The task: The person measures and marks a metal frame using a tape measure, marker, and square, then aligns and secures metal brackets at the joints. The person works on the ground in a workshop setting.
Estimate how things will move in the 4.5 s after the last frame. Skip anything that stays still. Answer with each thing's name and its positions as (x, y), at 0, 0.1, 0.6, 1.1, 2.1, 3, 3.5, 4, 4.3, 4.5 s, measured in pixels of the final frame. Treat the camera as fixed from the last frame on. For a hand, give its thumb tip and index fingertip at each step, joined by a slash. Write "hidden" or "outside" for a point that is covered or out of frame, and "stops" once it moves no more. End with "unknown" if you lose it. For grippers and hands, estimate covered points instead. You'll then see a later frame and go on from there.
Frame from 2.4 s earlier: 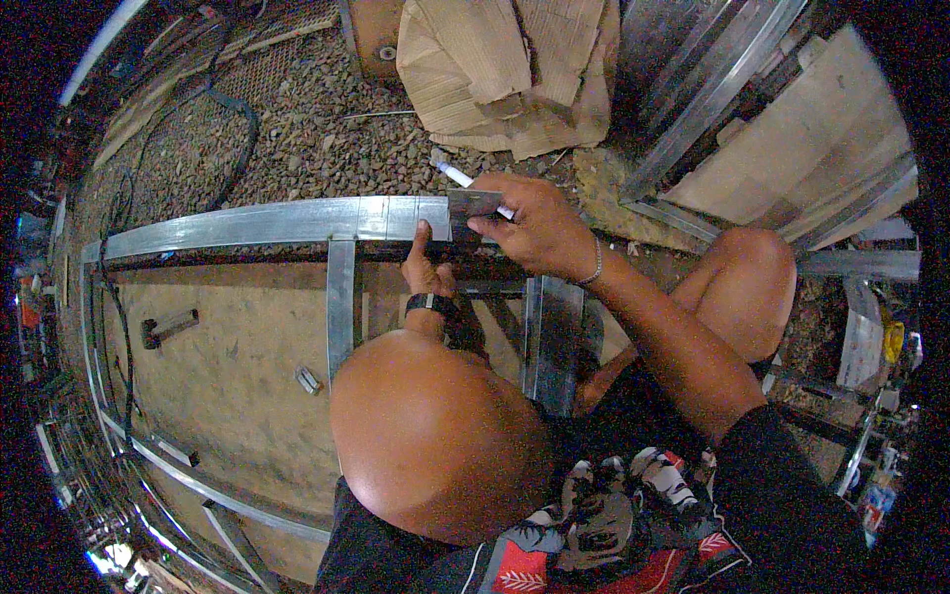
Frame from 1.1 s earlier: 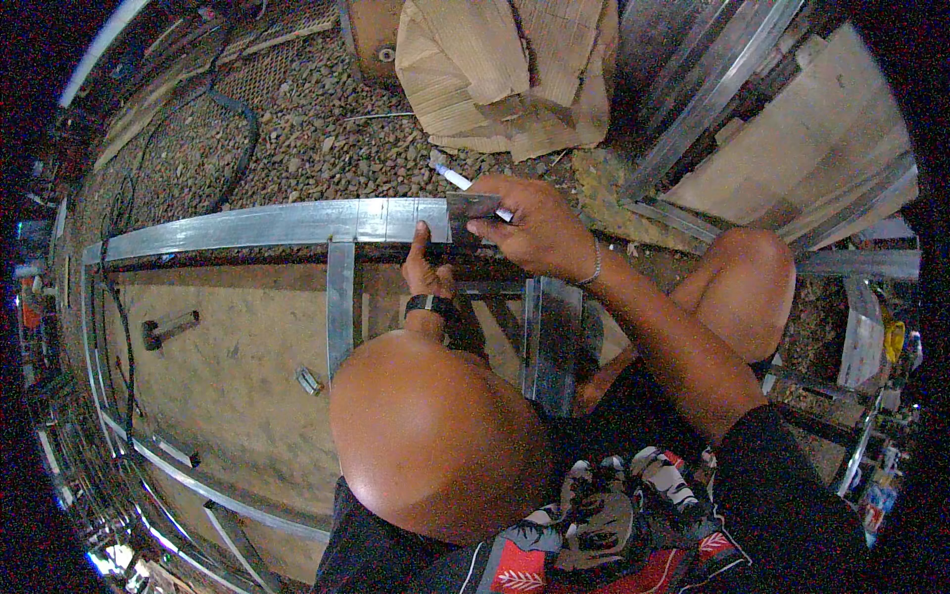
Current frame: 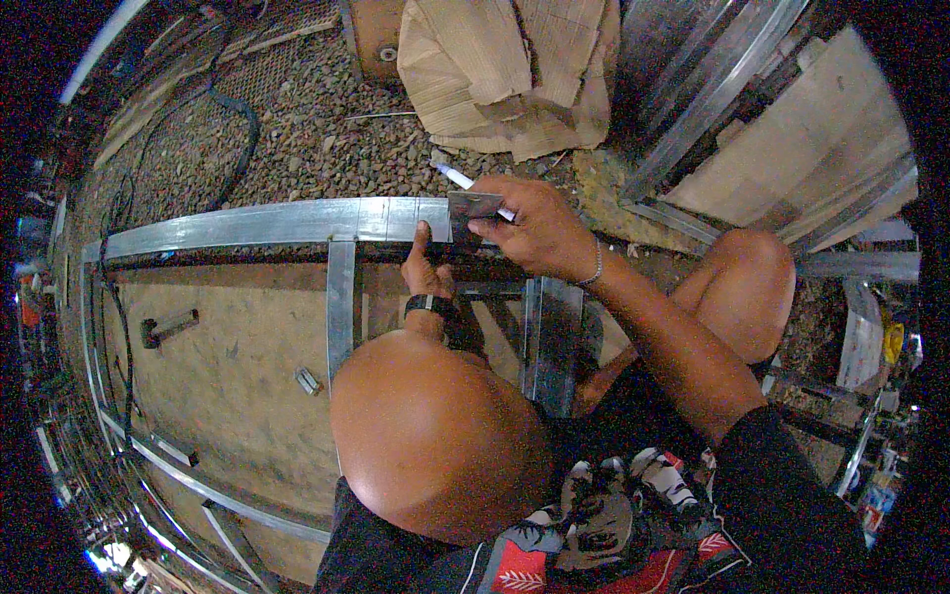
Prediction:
steel try square: (469, 217) (469, 217) (477, 229) (478, 232) (459, 237) (491, 235) (491, 239) (491, 237) (486, 233) (483, 235)
white marker pen: (471, 187) (470, 187) (578, 226) (494, 303) (501, 278) (560, 257) (572, 214) (581, 227) (547, 273) (538, 274)
left hand: (424, 226)/(430, 225) (425, 227)/(430, 228) (427, 222)/(433, 232) (429, 227)/(433, 232) (417, 233)/(428, 239) (442, 221)/(453, 227) (439, 223)/(457, 225) (435, 222)/(454, 227) stops
right hand: (475, 228)/(469, 205) (475, 228)/(471, 204) (571, 247)/(568, 229) (490, 302)/(481, 304) (503, 275)/(488, 275) (555, 264)/(554, 260) (564, 220)/(563, 215) (568, 236)/(567, 233) (536, 282)/(547, 278) (526, 288)/(537, 281)

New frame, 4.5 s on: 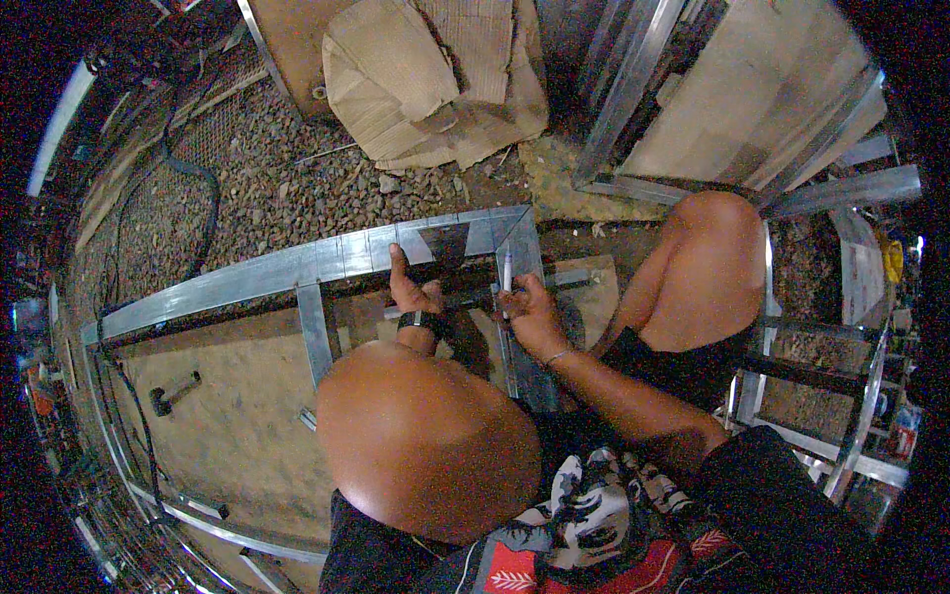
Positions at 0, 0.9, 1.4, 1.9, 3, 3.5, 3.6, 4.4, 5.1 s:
steel try square: (447, 248) (453, 252) (455, 246) (442, 229) (370, 334) (301, 368) (302, 349) (329, 325) (326, 327)
white marker pen: (506, 278) (479, 289) (492, 274) (463, 196) (529, 195) (450, 237) (439, 241) (511, 238) (413, 464)
left hand: (393, 245)/(411, 242) (394, 244)/(416, 243) (397, 244)/(419, 245) (394, 244)/(423, 243) (329, 347)/(317, 351) (313, 412)/(323, 422) (303, 392)/(316, 401) (341, 370)/(324, 375) outside
right hand: (495, 294)/(507, 284) (477, 284)/(475, 292) (490, 271)/(484, 280) (462, 208)/(459, 199) (546, 212)/(534, 196) (451, 242)/(449, 237) (438, 246)/(439, 242) (512, 261)/(505, 240) (428, 491)/(365, 424)

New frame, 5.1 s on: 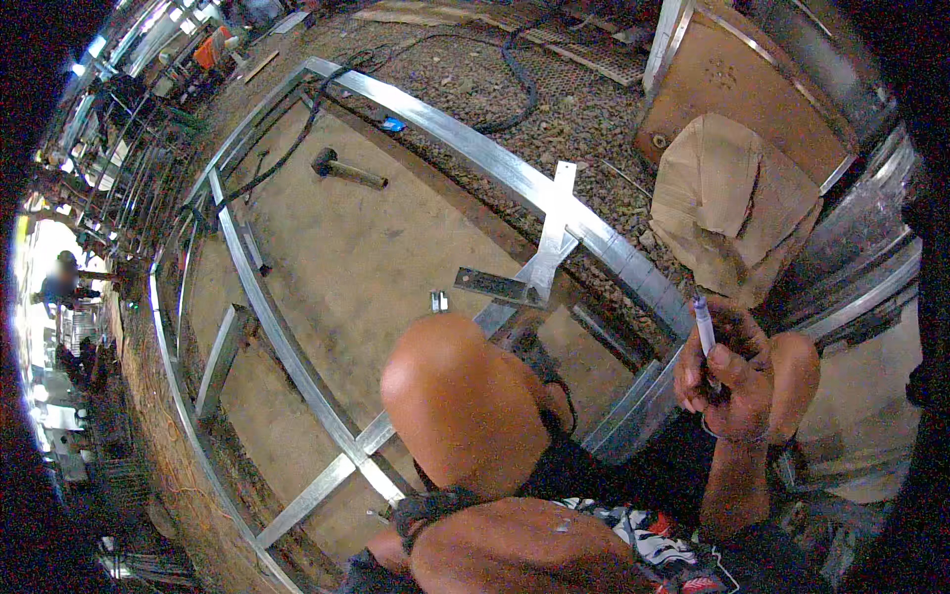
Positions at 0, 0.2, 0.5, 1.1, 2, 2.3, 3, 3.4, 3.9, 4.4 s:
white marker pen: (707, 339) (708, 360) (668, 390) (591, 383) (285, 435) (343, 436) hidden hidden hidden (439, 310)
small marker cap: hidden hidden (540, 371) (528, 358) (247, 410) (313, 409) hidden hidden hidden hidden
purple and yellow tape measure: hidden hidden hidden hidden hidden hidden (495, 401) (445, 356) (472, 238) (466, 252)
left hand: (451, 457)/(439, 536) outside (549, 401)/(541, 358) (531, 363)/(523, 339) (274, 441)/(240, 400) (329, 413)/(304, 399) (504, 414)/(489, 386) (480, 359)/(443, 332) (478, 252)/(471, 215) (446, 256)/(434, 248)
right hand: (711, 353)/(687, 305) (723, 379)/(703, 316) (676, 402)/(660, 366) (614, 401)/(598, 374) (706, 590)/outside outside outside (738, 374)/(702, 396) (595, 325)/(595, 313) (587, 329)/(585, 320)

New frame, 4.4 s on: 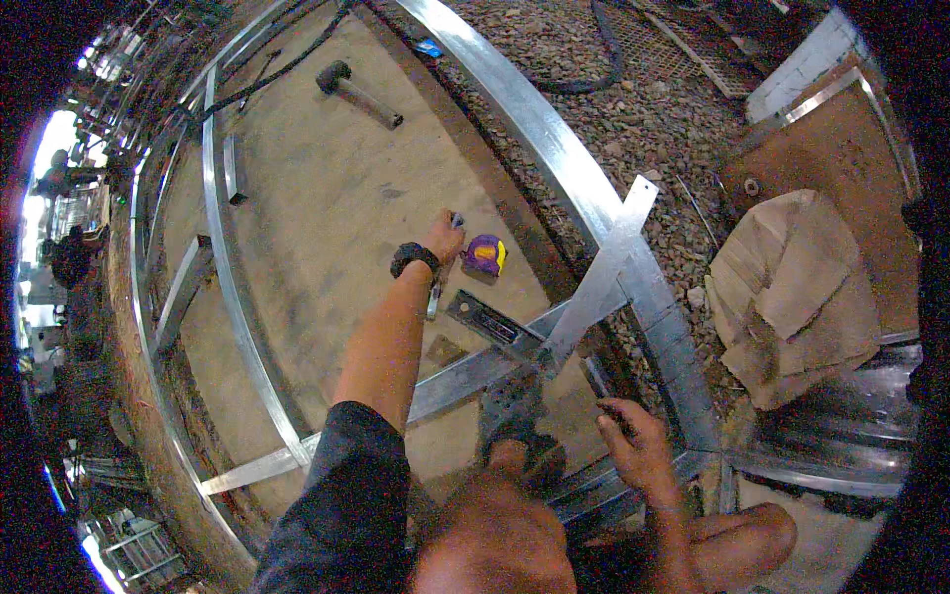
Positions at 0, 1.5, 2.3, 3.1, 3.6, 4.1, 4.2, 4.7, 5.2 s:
white marker pen: (436, 290) (441, 262) stops
small bent metal bracket: hidden (596, 404) (611, 376) (614, 385) (619, 403) (608, 378) hidden hidden hidden
small bent metal bracket: hidden (617, 395) (655, 387) (653, 390) (661, 395) (645, 350) (644, 345) (632, 336) (634, 331)
left hand: (461, 234)/(450, 218) (612, 406)/(622, 371) (625, 390)/(626, 362) (624, 400)/(625, 367) (632, 421)/(637, 401) (626, 385)/(622, 357) (614, 364)/(608, 346) (611, 316)/(621, 320) (610, 315)/(622, 320)
right hand: (602, 424)/(604, 407) (617, 437)/(632, 415) (676, 408)/(682, 386) (673, 408)/(674, 389) (678, 402)/(682, 380) (646, 372)/(650, 360) (645, 359)/(655, 345) (624, 334)/(639, 324) (632, 344)/(645, 328)

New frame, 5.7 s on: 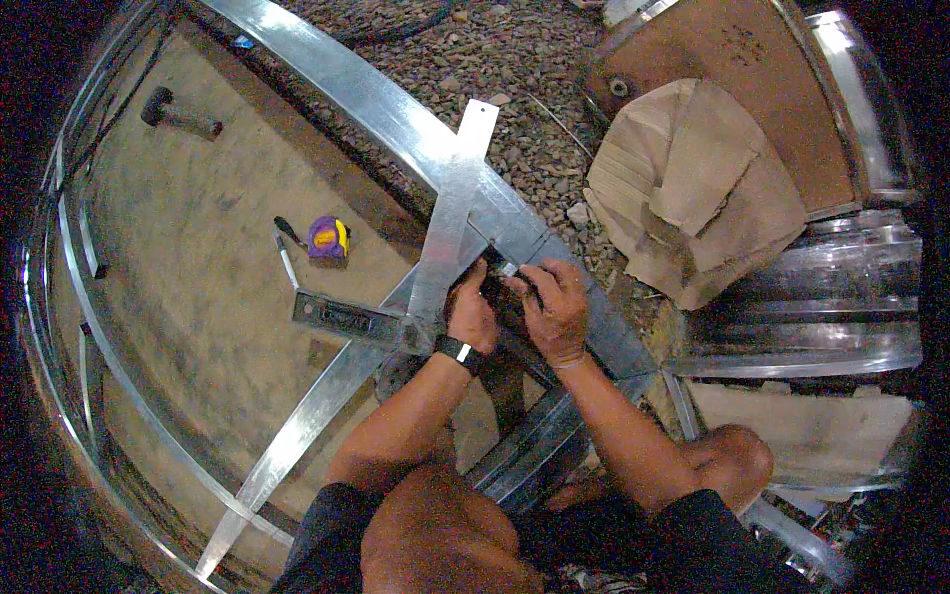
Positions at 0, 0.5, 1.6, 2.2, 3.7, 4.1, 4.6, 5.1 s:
small bent metal bracket: hidden (500, 270) (474, 298) (480, 282) (494, 276) stops
small bent metal bracket: (508, 269) (522, 279) (501, 293) (501, 277) stops
left hand: (481, 260)/(501, 259) (504, 271)/(501, 268) (470, 270)/(475, 283) (475, 266)/(486, 272) (487, 272)/(501, 274) (490, 267)/(499, 266) (490, 267)/(500, 272) (491, 264)/(504, 273)
right hand: (519, 285)/(528, 270) (535, 285)/(543, 272) (521, 297)/(505, 296) (511, 280)/(501, 277) stops

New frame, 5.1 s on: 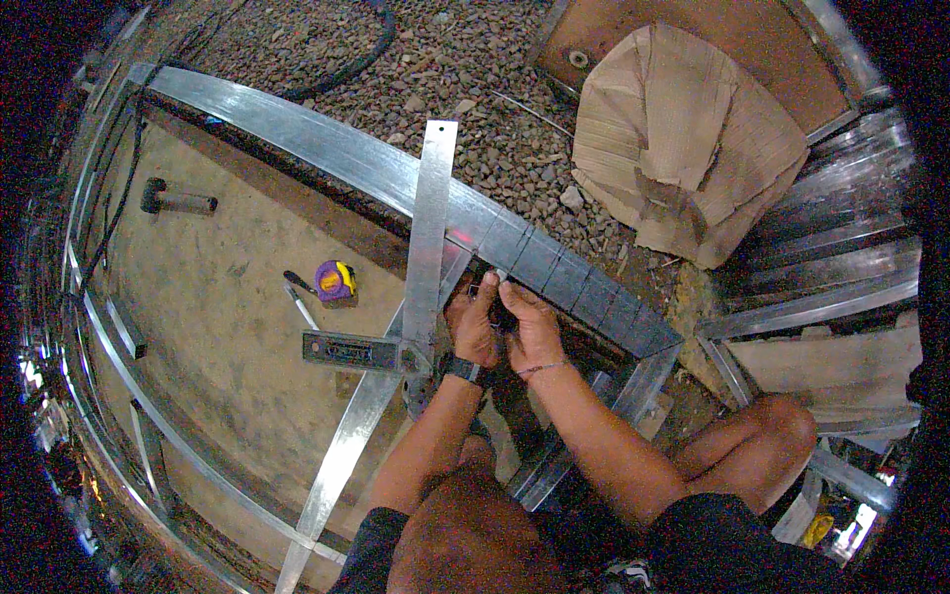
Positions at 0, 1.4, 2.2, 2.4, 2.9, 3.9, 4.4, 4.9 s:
small bent metal bracket: (505, 281) (514, 326) (505, 329) (501, 330) hidden hidden hidden hidden
right hand: (506, 285)/(499, 281) (520, 327)/(522, 321) (507, 306)/(518, 324) (502, 295)/(508, 307) (500, 291)/(500, 291) stops

